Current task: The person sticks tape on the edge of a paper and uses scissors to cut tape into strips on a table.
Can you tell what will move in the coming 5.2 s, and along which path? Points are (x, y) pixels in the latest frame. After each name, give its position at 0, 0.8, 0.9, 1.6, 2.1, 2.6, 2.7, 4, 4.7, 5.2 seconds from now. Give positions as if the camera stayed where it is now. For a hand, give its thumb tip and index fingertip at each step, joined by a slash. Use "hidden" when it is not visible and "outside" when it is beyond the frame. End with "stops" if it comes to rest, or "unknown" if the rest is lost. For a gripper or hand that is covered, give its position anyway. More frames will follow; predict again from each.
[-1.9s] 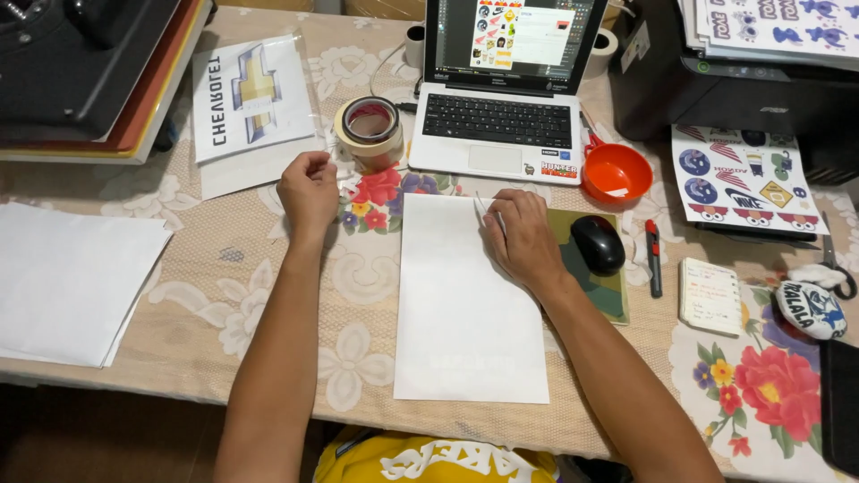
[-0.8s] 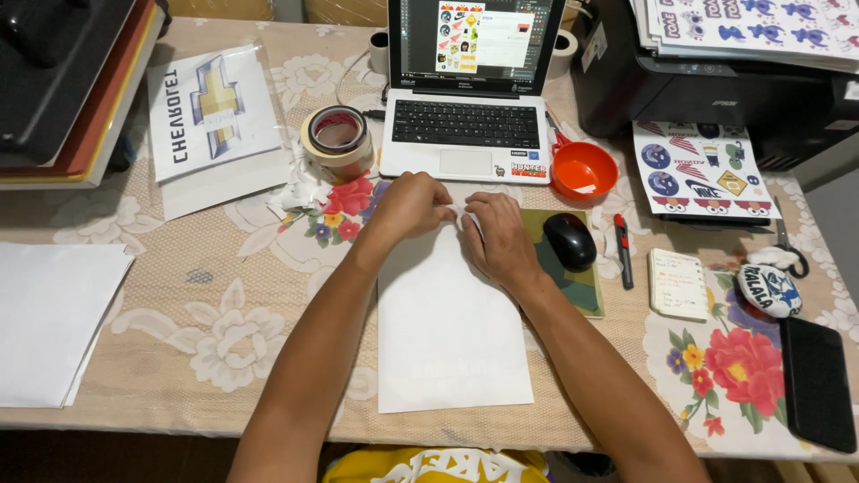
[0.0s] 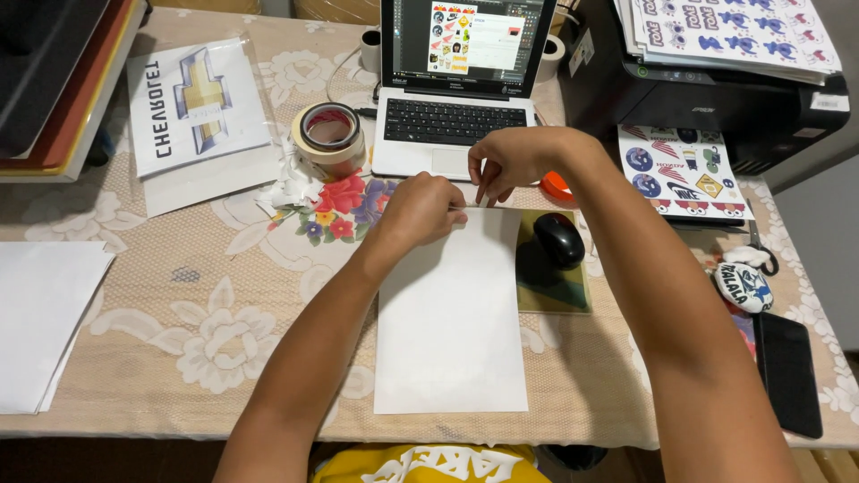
white paper sheet: (450, 311) (450, 311) (450, 311) (450, 311) (450, 311) (449, 311) (449, 312) (455, 308) (454, 307) (466, 319)
left hand: (461, 222)/(462, 211) (458, 217)/(458, 207) (460, 216)/(459, 208) (467, 210)/(463, 212) (467, 210)/(463, 213) (472, 211)/(467, 214) (471, 210)/(466, 214) (425, 210)/(421, 210) (419, 218)/(411, 206) (334, 153)/(338, 136)
right hand: (493, 198)/(478, 190) (495, 213)/(481, 196) (494, 219)/(482, 200) (501, 206)/(486, 203) (490, 217)/(485, 192) (485, 227)/(483, 206) (482, 227)/(478, 207) (489, 225)/(485, 208) (547, 188)/(552, 168) (544, 229)/(543, 226)

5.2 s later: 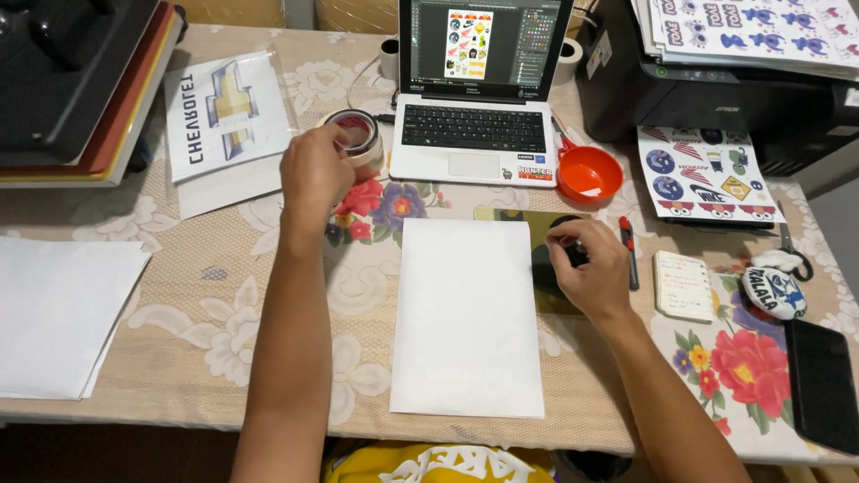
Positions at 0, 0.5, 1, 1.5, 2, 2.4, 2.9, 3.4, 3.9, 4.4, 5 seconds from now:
roll of white label tape: (391, 59) (391, 59) (366, 26) outside (476, 253) (480, 275) (473, 284) (482, 289) (478, 312) (460, 333) (466, 322)
left hand: (344, 164)/(349, 147) (366, 109)/(368, 85) (370, 65)/(386, 62) outside (476, 273)/(469, 261) (476, 304)/(473, 285) (472, 311)/(466, 299) (472, 324)/(464, 300) (477, 316)/(470, 304) (468, 304)/(473, 272) (481, 264)/(485, 252)
right hand: (551, 239)/(550, 237) (513, 262)/(508, 261) (505, 283)/(509, 280) (503, 286)/(506, 282) (477, 294)/(493, 241) (485, 285)/(496, 266) (487, 284)/(498, 282) (519, 262)/(532, 265) (533, 247)/(544, 247) (506, 267)/(526, 244) (490, 284)/(507, 238)

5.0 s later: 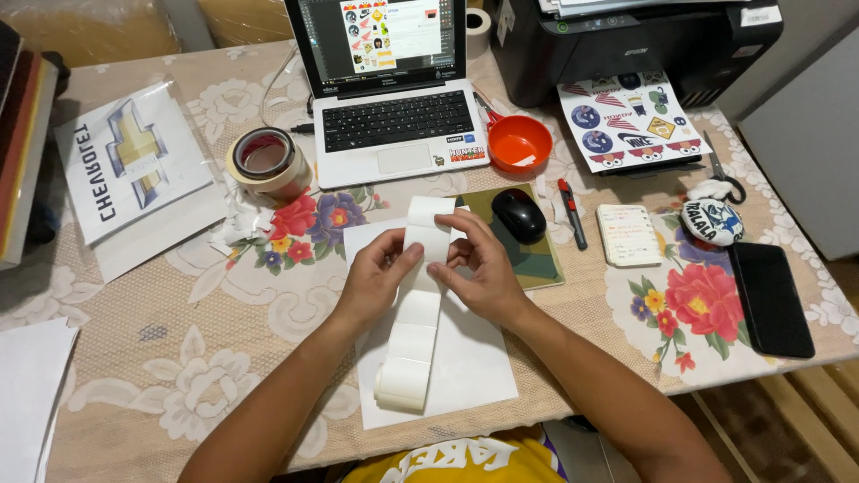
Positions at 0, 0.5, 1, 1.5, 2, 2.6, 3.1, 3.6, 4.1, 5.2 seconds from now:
roll of white label tape: (416, 309) (406, 302) (402, 300) (406, 292) (410, 292) (409, 297) (408, 296) (407, 294) stops
red-handled scissors: (490, 113) (490, 113) (490, 113) (490, 113) (483, 92) (478, 88) (476, 83) (492, 42) (481, 81) (513, 122)
red plastic bowl: (518, 144) (518, 144) (518, 144) (518, 144) (518, 144) (518, 144) (518, 144) (518, 144) (518, 144) (512, 127)
left hand: (418, 248)/(423, 235) (412, 234)/(417, 214) (407, 232)/(411, 214) (400, 229)/(400, 211) stops
right hand: (431, 266)/(438, 217) (656, 170)/(661, 160) (772, 136)/(782, 131) (503, 93)/(504, 84) (491, 110)/(511, 86) (491, 105)/(504, 89) (494, 85)/(503, 81) (510, 44)/(519, 47) (502, 75)/(500, 72) (517, 144)/(521, 130)

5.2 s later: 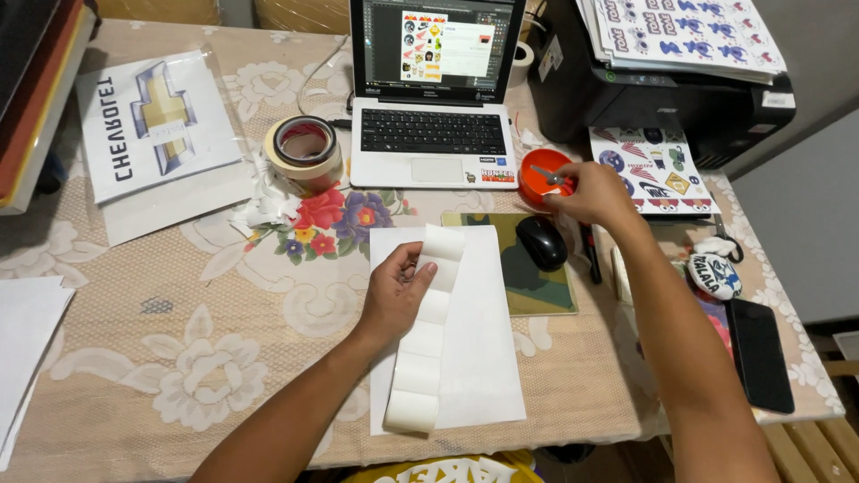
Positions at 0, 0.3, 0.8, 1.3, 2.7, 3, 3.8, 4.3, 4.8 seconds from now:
red-handled scissors: (553, 177) (550, 195) (506, 317) (525, 302) (559, 345) (542, 310) (511, 302) stops
red plastic bowl: (545, 178) (544, 180) (489, 266) (489, 255) stops
left hand: (430, 266)/(433, 250) (427, 268)/(429, 252) (424, 262)/(428, 242) (439, 270)/(440, 249) (443, 276)/(439, 252) (443, 276)/(439, 252) (463, 278)/(453, 260) stops
right hand: (551, 198)/(555, 184) (561, 205)/(552, 192) (517, 322)/(506, 301) (517, 321)/(513, 300) (550, 379)/(548, 355) (531, 338)/(524, 305) (524, 330)/(493, 310) stops

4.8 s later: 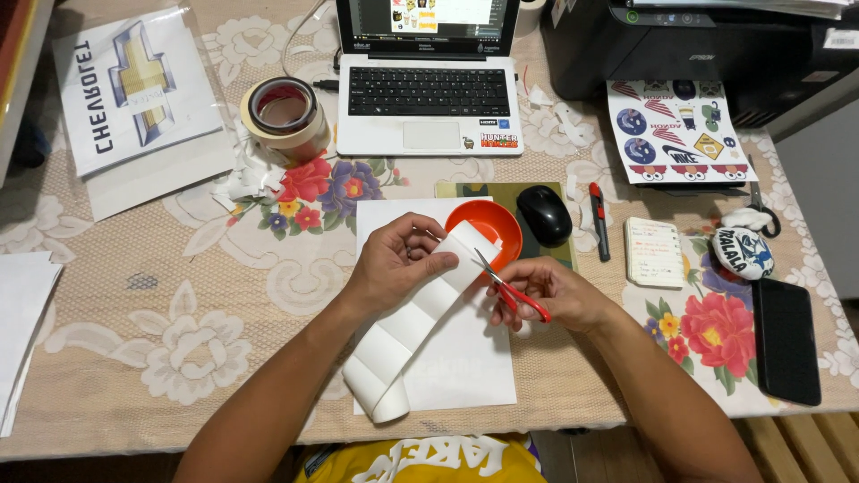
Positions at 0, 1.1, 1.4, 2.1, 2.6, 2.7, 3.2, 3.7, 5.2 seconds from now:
red-handled scissors: (502, 283) (499, 287) (497, 288) (494, 289) (493, 287) (493, 286) (499, 270) (514, 260) (510, 291)
left hand: (451, 261)/(442, 237) (455, 268)/(448, 244) (455, 271)/(449, 246) (456, 277)/(451, 253) (459, 277)/(454, 252) (460, 277)/(454, 252) (461, 271)/(455, 248) (451, 262)/(455, 243) (444, 264)/(453, 245)
right hand: (520, 317)/(486, 295) (509, 324)/(491, 298) (504, 322)/(489, 297) (498, 321)/(486, 296) (494, 321)/(487, 299) (495, 320)/(488, 298) (493, 298)/(488, 279) (494, 292)/(493, 259) (520, 328)/(497, 308)

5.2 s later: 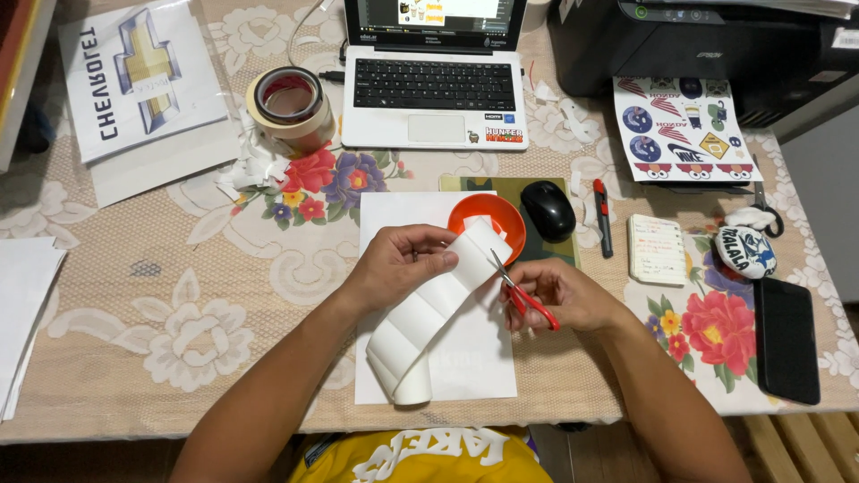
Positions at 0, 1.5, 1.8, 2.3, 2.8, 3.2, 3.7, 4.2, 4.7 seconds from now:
roll of white label tape: (420, 314) (419, 316) (420, 321) (420, 322) (421, 316) (428, 319) (439, 311) (427, 301) (429, 306)
red-handled scissors: (514, 287) (504, 285) (506, 286) (504, 285) (509, 271) (526, 250) (546, 233) (533, 290) (513, 283)
right hand: (524, 324)/(500, 305) (506, 319)/(497, 296) (508, 319)/(498, 295) (502, 320)/(494, 295) (504, 302)/(498, 281) (503, 282)/(508, 250) (516, 253)/(534, 232) (542, 325)/(521, 311) (521, 318)/(504, 303)

